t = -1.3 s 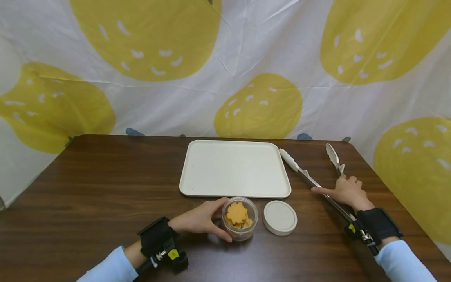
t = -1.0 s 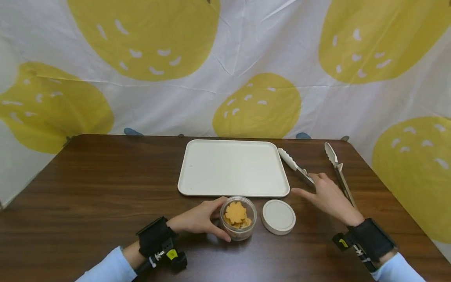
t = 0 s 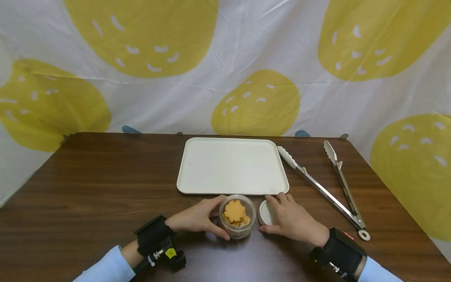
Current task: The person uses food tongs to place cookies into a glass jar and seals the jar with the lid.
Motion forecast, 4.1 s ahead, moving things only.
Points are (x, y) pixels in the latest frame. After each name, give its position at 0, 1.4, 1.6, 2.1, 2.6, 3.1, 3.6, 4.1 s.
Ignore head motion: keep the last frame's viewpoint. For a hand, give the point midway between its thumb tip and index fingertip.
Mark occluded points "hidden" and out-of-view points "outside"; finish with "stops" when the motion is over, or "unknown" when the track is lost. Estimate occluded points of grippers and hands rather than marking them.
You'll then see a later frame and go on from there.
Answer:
round white jar lid: (276, 214) (237, 210) stops
right hand: (257, 206) (221, 207) (221, 207) (221, 207) (222, 202) (221, 203) (220, 207) (221, 209)

